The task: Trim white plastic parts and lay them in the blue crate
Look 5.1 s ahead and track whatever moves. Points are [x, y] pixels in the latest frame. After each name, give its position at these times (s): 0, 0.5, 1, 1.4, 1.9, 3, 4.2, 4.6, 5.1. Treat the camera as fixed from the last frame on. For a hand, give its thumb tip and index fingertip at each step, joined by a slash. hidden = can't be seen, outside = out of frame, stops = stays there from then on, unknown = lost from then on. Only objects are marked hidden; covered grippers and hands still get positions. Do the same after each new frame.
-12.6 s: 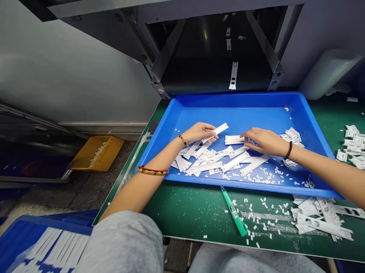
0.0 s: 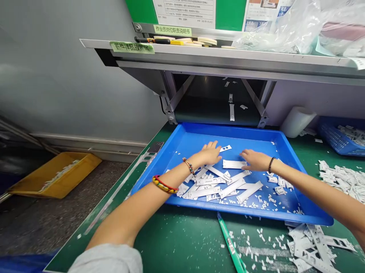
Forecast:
stack of white plastic strips: [234, 165] [233, 163] [236, 148] [234, 156] [234, 165] [297, 170] [252, 199] [252, 199] [247, 198]
white plastic strip: [232, 112] [232, 112] [232, 112] [232, 112] [232, 112] [236, 151] hidden hidden hidden
left hand: [222, 157]/[222, 148] [217, 152]/[218, 153] [220, 153]/[222, 152] [225, 154]/[222, 149] [225, 162]/[224, 153] [226, 152]/[232, 144] [255, 201]/[250, 188] [240, 198]/[242, 196] [242, 184]/[247, 182]
right hand: [243, 167]/[240, 159] [239, 164]/[239, 167] [243, 148]/[238, 145] [239, 157]/[234, 151] [237, 168]/[238, 158] [298, 172]/[298, 170] [256, 206]/[257, 210] [256, 207]/[259, 204] [249, 203]/[254, 208]

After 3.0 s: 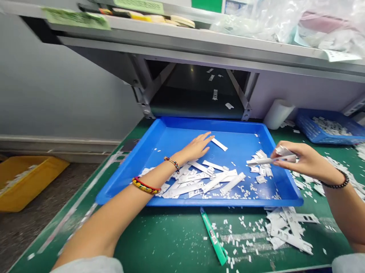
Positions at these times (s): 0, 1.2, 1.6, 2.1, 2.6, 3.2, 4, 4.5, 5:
stack of white plastic strips: [274, 159] [233, 189] [233, 189] [229, 189] [235, 155] [236, 149] [236, 147] [236, 153] [233, 153]
white plastic strip: hidden hidden hidden hidden [216, 182] [216, 182] [216, 182] [216, 179] [217, 167]
left hand: [207, 146]/[213, 137] [231, 192]/[227, 180] [216, 191]/[218, 189] [220, 177]/[225, 175] [225, 162]/[226, 157] [211, 168]/[211, 161] [228, 156]/[225, 162] [221, 183]/[217, 177] [224, 167]/[220, 167]
right hand: [272, 161]/[272, 159] [233, 197]/[235, 200] [231, 199]/[237, 194] [227, 195]/[233, 198] [235, 157]/[231, 159] [234, 153]/[236, 152] [227, 152]/[228, 151] [230, 149]/[232, 155] [226, 158]/[231, 156]

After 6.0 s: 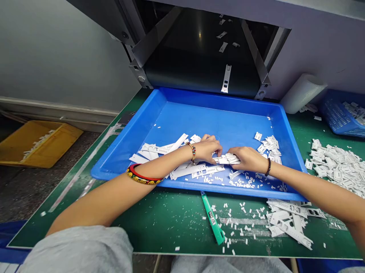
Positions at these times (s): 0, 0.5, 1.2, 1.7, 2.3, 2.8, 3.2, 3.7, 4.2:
stack of white plastic strips: [229, 159] [239, 141] [247, 162] [237, 158] [250, 134] [253, 129] [253, 136] [246, 141] [359, 209]
white plastic strip with cutouts: [226, 78] [226, 78] [226, 78] [226, 78] [226, 78] [215, 114] [239, 133] [240, 140] [340, 186]
white plastic strip: [237, 174] [237, 174] [245, 171] hidden hidden hidden hidden hidden hidden
left hand: [215, 165]/[218, 159] [234, 150]/[224, 155] [229, 158]/[224, 159] [228, 167]/[228, 162] [238, 136]/[237, 142] [208, 117]/[205, 114] [224, 132]/[223, 125] [226, 133]/[228, 128] [207, 122]/[209, 110]
right hand: [232, 166]/[231, 160] [231, 149]/[236, 145] [252, 175]/[243, 161] [235, 160]/[233, 157] [239, 135]/[243, 132] [242, 130]/[250, 125] [241, 133]/[242, 134] [236, 146]/[241, 135] [322, 199]/[321, 196]

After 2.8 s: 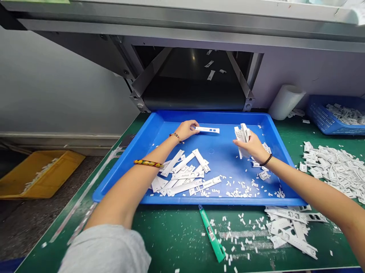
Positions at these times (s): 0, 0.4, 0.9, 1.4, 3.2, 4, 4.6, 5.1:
stack of white plastic strips: [243, 139] [243, 146] [237, 151] [338, 206] hidden [244, 152] [238, 164] [237, 162]
white plastic strip with cutouts: [207, 130] [225, 147] [230, 154] [306, 188] hidden hidden hidden hidden
white plastic strip with cutouts: [205, 185] [205, 185] [205, 185] [205, 185] [222, 179] [216, 182] [224, 175] [224, 175]
left hand: [202, 132]/[199, 130] [216, 145]/[215, 139] [218, 146]/[220, 141] [199, 138]/[200, 127] [216, 174]/[224, 182] [215, 186]/[216, 181] [227, 182]/[230, 174] [227, 180]/[229, 178]
right hand: [233, 141]/[241, 136] [231, 144]/[234, 145] [228, 157]/[232, 146] [306, 201]/[306, 198] unknown

